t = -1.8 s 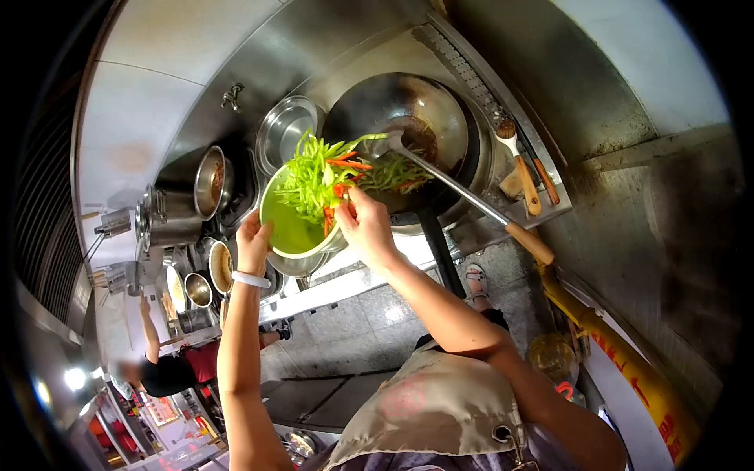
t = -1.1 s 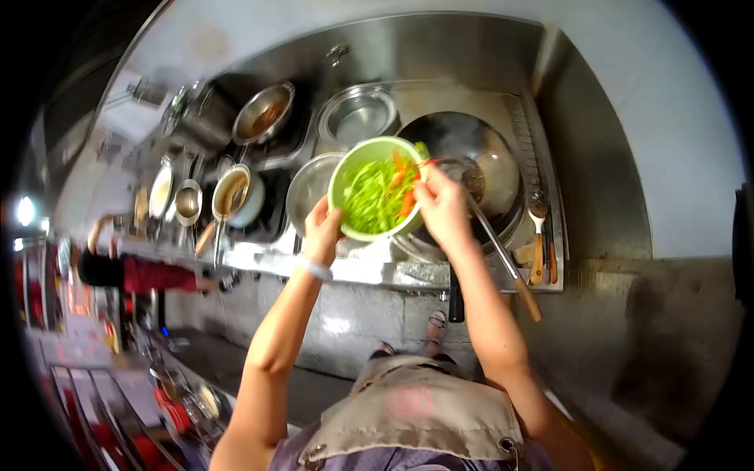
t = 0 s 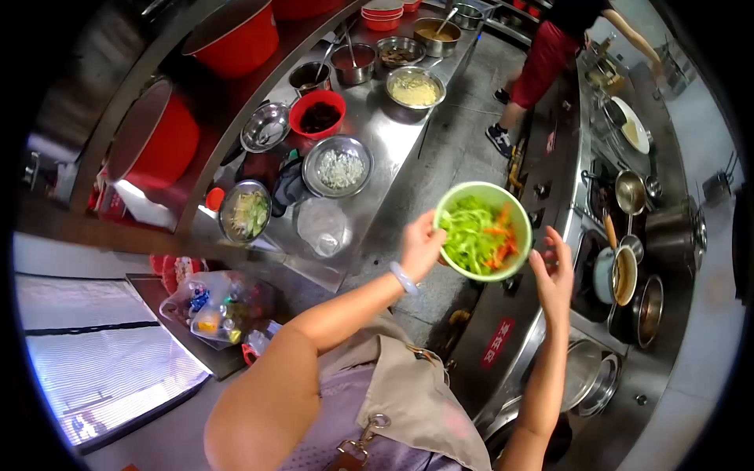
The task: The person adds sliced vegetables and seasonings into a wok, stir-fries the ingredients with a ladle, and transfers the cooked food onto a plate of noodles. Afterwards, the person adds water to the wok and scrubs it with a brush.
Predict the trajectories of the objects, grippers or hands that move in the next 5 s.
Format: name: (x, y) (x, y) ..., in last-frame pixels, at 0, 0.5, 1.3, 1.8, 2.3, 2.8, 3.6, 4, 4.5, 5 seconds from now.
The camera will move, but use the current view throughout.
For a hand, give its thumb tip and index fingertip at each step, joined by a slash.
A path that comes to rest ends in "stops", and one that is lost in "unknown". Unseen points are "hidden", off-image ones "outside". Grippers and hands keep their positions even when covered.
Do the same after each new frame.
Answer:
green plastic bowl of sliced peppers: (482, 231) (382, 106) (374, 101) stops
steel bowl of minced garlic: (415, 91) (414, 81) (529, 188) (539, 412) (541, 463) (542, 464) (547, 462) (548, 466) (557, 450) (556, 278)
short metal garlic spoon: hidden (428, 63) (540, 189) (532, 420) (514, 464) (517, 462) (523, 453) (522, 465) (538, 456) (566, 284)
left hand: (442, 230)/(447, 208) (356, 119)/(352, 105) (493, 190)/(492, 192) (538, 367)/(532, 360) (546, 423)/(545, 417) (550, 426)/(548, 421) (559, 429)/(558, 420) (561, 433)/(560, 423) (561, 416)/(560, 406) (520, 272)/(520, 266)
right hand: (534, 251)/(545, 229) (440, 96)/(436, 105) (521, 235)/(521, 240) (509, 448)/(520, 444) outside outside (508, 466)/(508, 466) outside outside (592, 361)/(598, 350)

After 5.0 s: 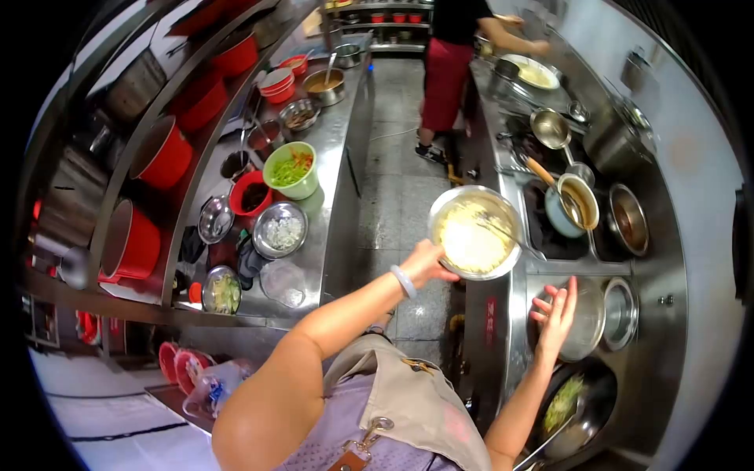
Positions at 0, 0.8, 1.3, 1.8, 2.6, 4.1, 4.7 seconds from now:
steel bowl of minced garlic: (475, 232) (326, 137) stops
short metal garlic spoon: (510, 237) hidden hidden hidden (232, 98) hidden hidden
red and white tub of yellow seasoning: (163, 153) (163, 153) (163, 153) (163, 153) (163, 153) (576, 389) (591, 379)
long metal seasoning spoon: hidden hidden hidden hidden hidden (561, 432) (578, 432)
left hand: (449, 245)/(453, 242) (327, 146)/(339, 149) (240, 219)/(251, 207) (173, 210)/(171, 195) (164, 178)/(138, 173) (553, 379)/(564, 378) (575, 377)/(589, 373)
right hand: (564, 288)/(572, 276) (356, 156)/(363, 152) (197, 115)/(198, 104) (243, 51)/(245, 57) (246, 28)/(240, 26) (565, 453)/(564, 441) (577, 453)/(575, 448)

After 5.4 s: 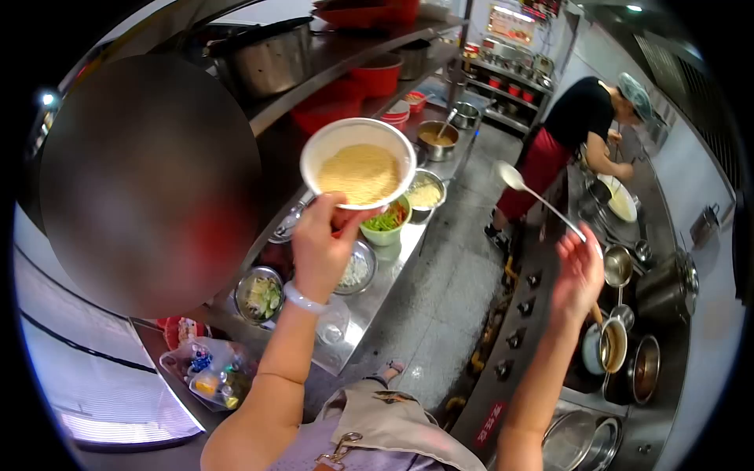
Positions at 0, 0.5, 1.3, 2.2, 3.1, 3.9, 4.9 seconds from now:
red and white tub of yellow seasoning: (358, 164) (273, 162) (259, 155) (259, 155) (259, 155) hidden hidden
long metal seasoning spoon: (547, 205) (540, 210) (528, 219) outside (516, 233) hidden hidden
red bowl of white seasoning: (328, 110) (328, 110) (507, 213) outside (491, 212) hidden hidden
left hand: (363, 213)/(345, 199) (272, 169)/(249, 157) (485, 226)/(482, 202) outside (475, 241)/(478, 224) (449, 194)/(460, 196) outside
right hand: (596, 237)/(581, 223) (358, 85)/(357, 90) (553, 250)/(549, 240) outside (562, 249)/(553, 237) (468, 231)/(493, 217) outside

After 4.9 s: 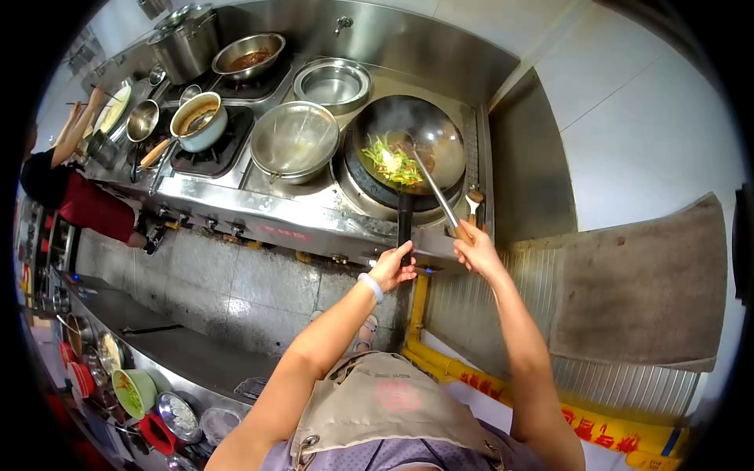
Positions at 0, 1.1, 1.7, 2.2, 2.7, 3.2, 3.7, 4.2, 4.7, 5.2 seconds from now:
long metal ladle with wooden handle: (437, 192) (438, 185) (432, 218) (441, 193) (415, 212) (420, 191) (448, 192) (431, 194) (441, 196) (443, 198)
right hand: (456, 238)/(463, 218) (456, 220)/(461, 204) (474, 284)/(476, 252) (456, 227)/(466, 206) (454, 267)/(455, 238) (480, 232)/(465, 206) (490, 246)/(488, 217) (464, 250)/(467, 224) (472, 248)/(473, 221) (501, 253)/(491, 224)

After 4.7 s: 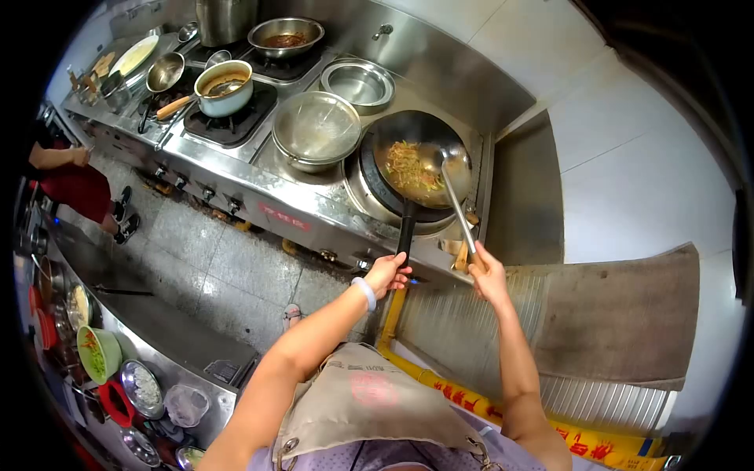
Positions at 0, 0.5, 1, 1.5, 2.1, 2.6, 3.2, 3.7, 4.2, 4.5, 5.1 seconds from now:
long metal ladle with wooden handle: (457, 208) (459, 210) (450, 207) (428, 213) (459, 197) (462, 214) (442, 210) (437, 213) (457, 198) (462, 215) (447, 205)
right hand: (471, 262)/(475, 238) (497, 269)/(492, 242) (451, 247)/(461, 231) (443, 276)/(450, 249) (470, 249)/(475, 226) (501, 278)/(498, 250) (451, 251)/(457, 233) (448, 267)/(456, 241) (468, 232)/(471, 212) (510, 277)/(504, 250) (453, 241)/(459, 226)

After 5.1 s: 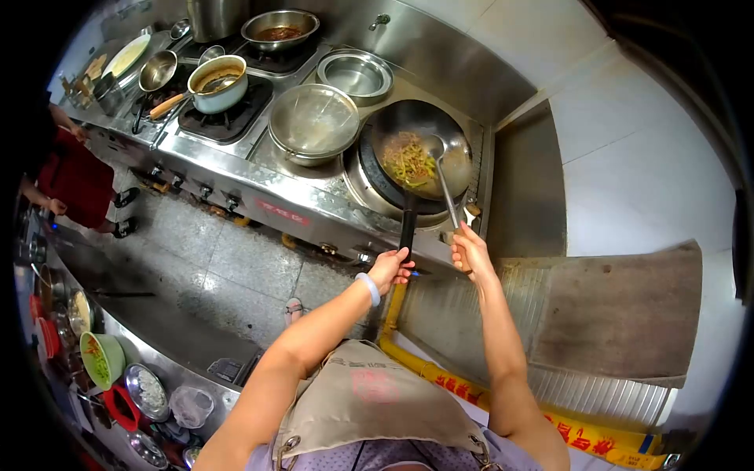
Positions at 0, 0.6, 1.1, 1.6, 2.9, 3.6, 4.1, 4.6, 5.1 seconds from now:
long metal ladle with wooden handle: (449, 198) (435, 209) (451, 197) (470, 201) hidden (449, 208) (457, 202) (464, 228) (451, 225)
translucent squeeze bottle: hidden hidden hidden hidden hidden hidden outside (412, 169) (407, 153)
right hand: (456, 235)/(461, 219) (455, 267)/(460, 241) (486, 249)/(483, 223) (486, 252)/(489, 229) unknown

